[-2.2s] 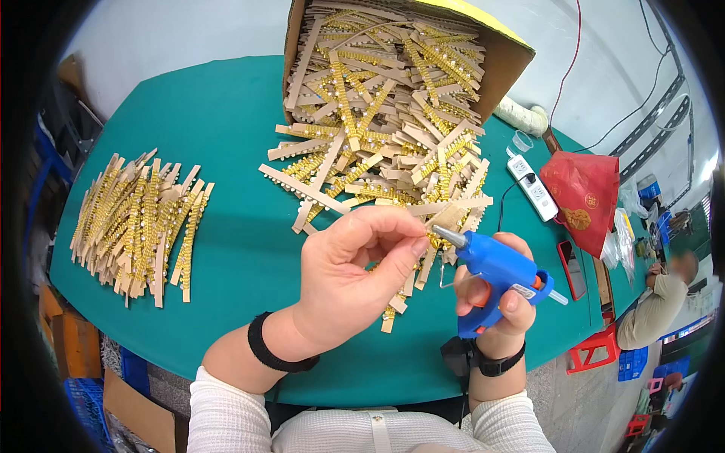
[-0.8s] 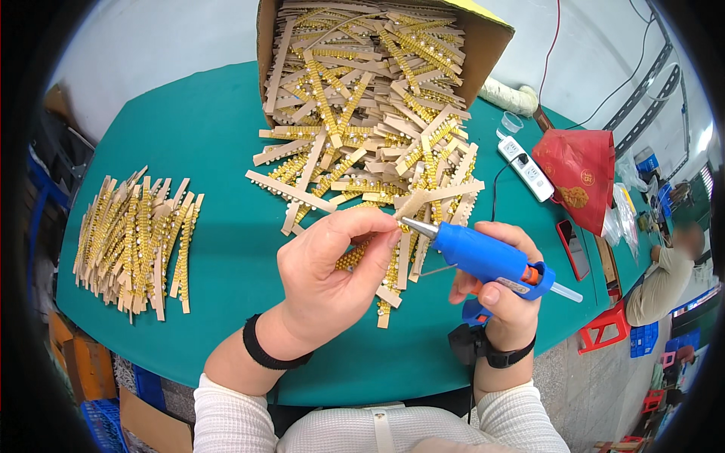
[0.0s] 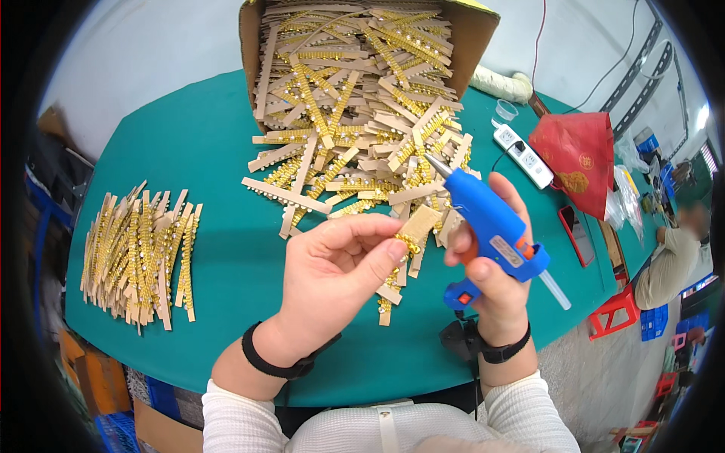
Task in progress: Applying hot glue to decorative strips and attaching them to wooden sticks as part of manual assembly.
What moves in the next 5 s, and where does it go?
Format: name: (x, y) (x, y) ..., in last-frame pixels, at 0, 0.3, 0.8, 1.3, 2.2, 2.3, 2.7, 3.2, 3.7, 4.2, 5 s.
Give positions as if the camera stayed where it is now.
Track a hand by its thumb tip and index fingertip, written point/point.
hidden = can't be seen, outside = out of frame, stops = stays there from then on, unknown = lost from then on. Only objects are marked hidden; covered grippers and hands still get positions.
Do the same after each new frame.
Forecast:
blue hot glue gun: (489, 224) (468, 230) (482, 227) (457, 230) (474, 225) (467, 224) (470, 223) (501, 217) (496, 224) (486, 223) (502, 216)
gold-beaded wooden strip: (402, 247) (417, 261) (419, 257) (409, 257) (377, 238) (363, 221) (338, 198) (412, 210) (415, 256) (425, 259) (415, 256)
left hand: (395, 251)/(398, 225) (417, 270)/(419, 250) (412, 268)/(419, 243) (408, 256)/(404, 233) (363, 226)/(350, 198) (345, 210)/(331, 181) (237, 167)/(228, 170) (342, 197)/(308, 144) (420, 270)/(420, 249) (419, 270)/(421, 253) (405, 269)/(410, 259)
right hand: (469, 266)/(492, 175) (437, 263)/(481, 180) (447, 254)/(501, 183) (422, 264)/(463, 182) (446, 248)/(474, 175) (438, 257)/(469, 176) (442, 254)/(472, 176) (473, 232)/(504, 177) (467, 256)/(493, 176) (456, 251)/(488, 179) (511, 243)/(491, 166)

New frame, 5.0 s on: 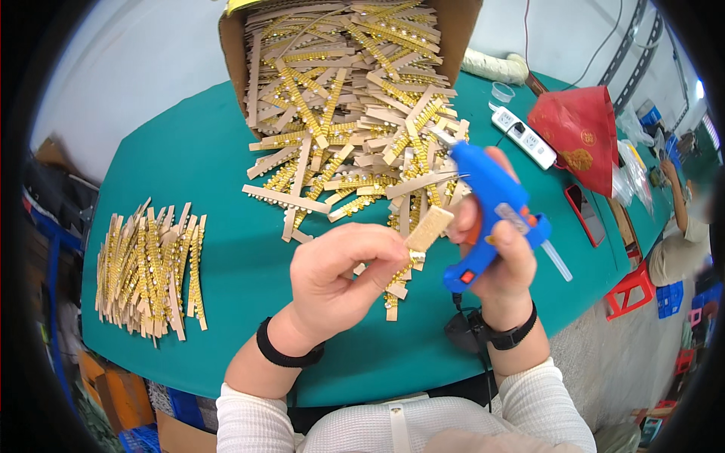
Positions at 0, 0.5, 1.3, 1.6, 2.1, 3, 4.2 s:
blue hot glue gun: (496, 204) (474, 249) (472, 240) (474, 242) (455, 232) (479, 202) (480, 191)
gold-beaded wooden strip: (408, 251) (364, 225) (357, 218) (361, 218) (378, 238) (343, 217) hidden
left hand: (400, 265)/(402, 256) (359, 237)/(352, 219) (361, 238)/(357, 221) (361, 231)/(358, 219) (368, 246)/(359, 226) (339, 207)/(323, 181) (358, 286)/(370, 272)
right hand: (506, 232)/(483, 152) (495, 281)/(455, 205) (483, 264)/(463, 199) (470, 281)/(470, 211) (426, 275)/(453, 181) (486, 217)/(479, 162) (498, 194)/(469, 154)

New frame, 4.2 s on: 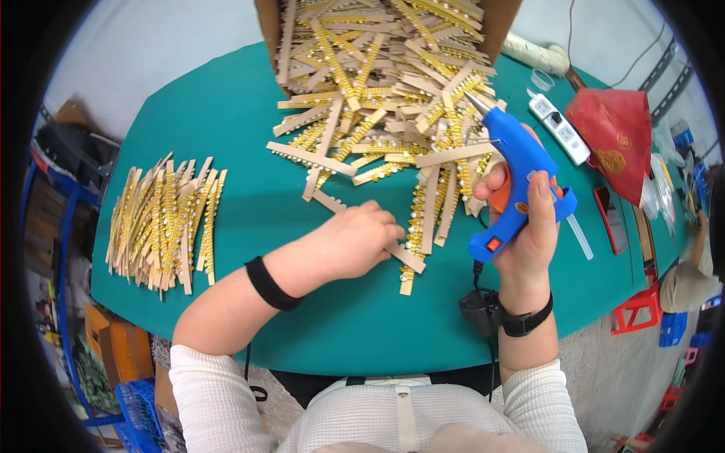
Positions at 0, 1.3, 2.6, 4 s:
blue hot glue gun: (523, 170) (591, 181) (502, 190) (502, 225)
gold-beaded wooden strip: (368, 232) (476, 200) (432, 221) (362, 189)
gold-beaded wooden strip: (323, 149) (347, 154) stops
left hand: (381, 254)/(395, 241) (358, 197)/(367, 192) (442, 233)/(444, 206) (388, 206)/(385, 189)
right hand: (543, 174)/(515, 130) (575, 192)/(576, 144) (478, 211)/(510, 146) (528, 269)/(494, 174)

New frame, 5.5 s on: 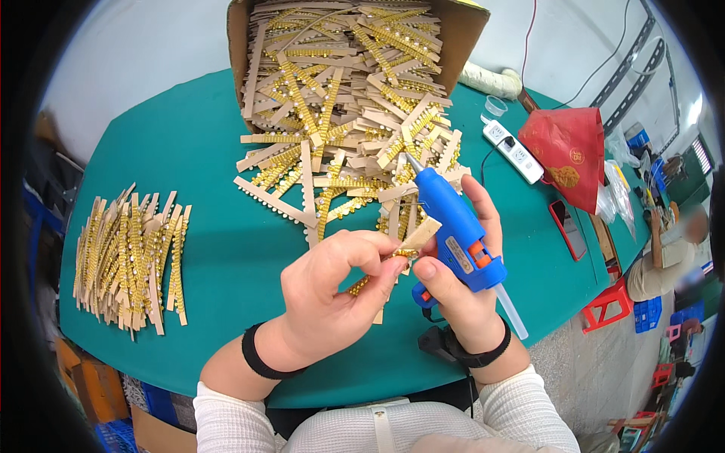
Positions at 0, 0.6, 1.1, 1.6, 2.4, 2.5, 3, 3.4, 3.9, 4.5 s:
blue hot glue gun: (455, 229) (470, 227) (432, 231) (443, 231) (469, 231) (469, 231) (469, 227) (448, 222) (461, 212) (469, 258)
gold-beaded wooden strip: (391, 260) (400, 253) (296, 202) (310, 196) (376, 255) (376, 255) (386, 267) (399, 273) (392, 272) (375, 247)
left hand: (397, 263)/(377, 264) (402, 264)/(380, 280) (252, 172)/(230, 211) (217, 154)/(217, 180) (400, 262)/(404, 237) (402, 265)/(405, 241) (402, 270)/(403, 258) (397, 283)/(408, 279) (395, 275)/(400, 274) (353, 247)/(357, 239)
right hand: (419, 266)/(465, 181) (424, 254)/(481, 187) (400, 267)/(430, 191) (415, 262)/(443, 189) (438, 258)/(477, 184) (437, 258)/(476, 184) (448, 255)/(472, 181) (439, 246)/(436, 184) (462, 226)/(444, 175) (495, 284)/(455, 216)

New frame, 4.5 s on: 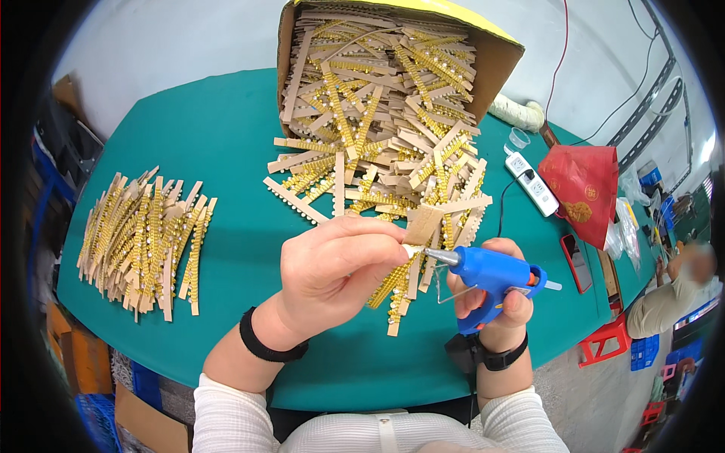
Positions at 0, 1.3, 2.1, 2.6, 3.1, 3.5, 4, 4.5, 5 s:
blue hot glue gun: (494, 277) (485, 282) (475, 256) (472, 248) (501, 240) (500, 228) stops
gold-beaded wooden strip: (402, 260) (398, 242) (416, 292) (412, 293) (285, 177) (137, 207) (138, 208) (99, 195) (119, 238)
left hand: (394, 258)/(402, 251) (391, 247)/(400, 241) (427, 289)/(428, 275) (424, 275)/(423, 255) (247, 142)/(240, 130) (82, 173)/(69, 172) (153, 225)/(163, 212) (91, 180)/(94, 165) (101, 234)/(96, 227)
right hand: (515, 301)/(484, 238) (471, 312)/(490, 252) (449, 281)/(481, 213) (449, 271)/(474, 210) (502, 239)/(498, 201) (500, 228)/(497, 195) (494, 232)/(494, 197) stops

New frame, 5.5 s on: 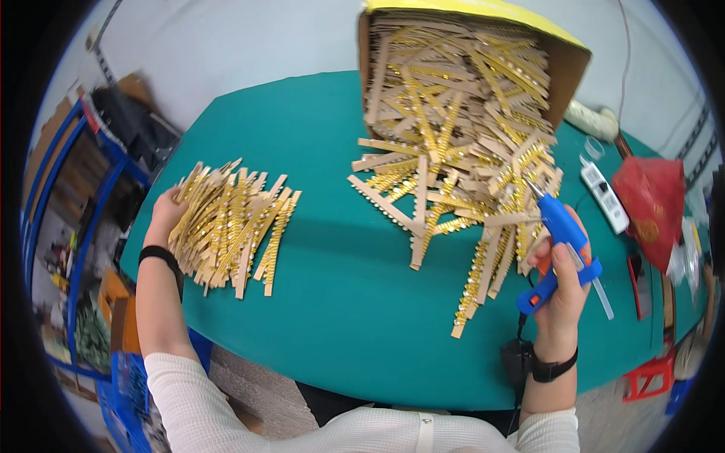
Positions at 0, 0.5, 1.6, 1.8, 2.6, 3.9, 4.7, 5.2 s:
blue hot glue gun: (563, 243) (565, 245) (550, 239) (564, 244) (578, 253) (565, 258) (564, 256) (594, 276)
gold-beaded wooden strip: (384, 205) (384, 205) (472, 240) (478, 259) (514, 277) (516, 281) (506, 292) (506, 273)
left hand: (184, 206)/(179, 189) (228, 173)/(229, 155) (493, 241)/(489, 222) (506, 264)/(511, 262) (517, 288)/(525, 273) (509, 285)/(524, 278) (510, 287)/(518, 282) (507, 277)/(515, 262)
right hand: (563, 242)/(568, 209) (565, 247)/(565, 210) (524, 247)/(556, 208) (543, 259)/(570, 210) (564, 264)/(585, 215) (546, 281)/(571, 221) (548, 279)/(562, 218) (582, 301)/(601, 229)

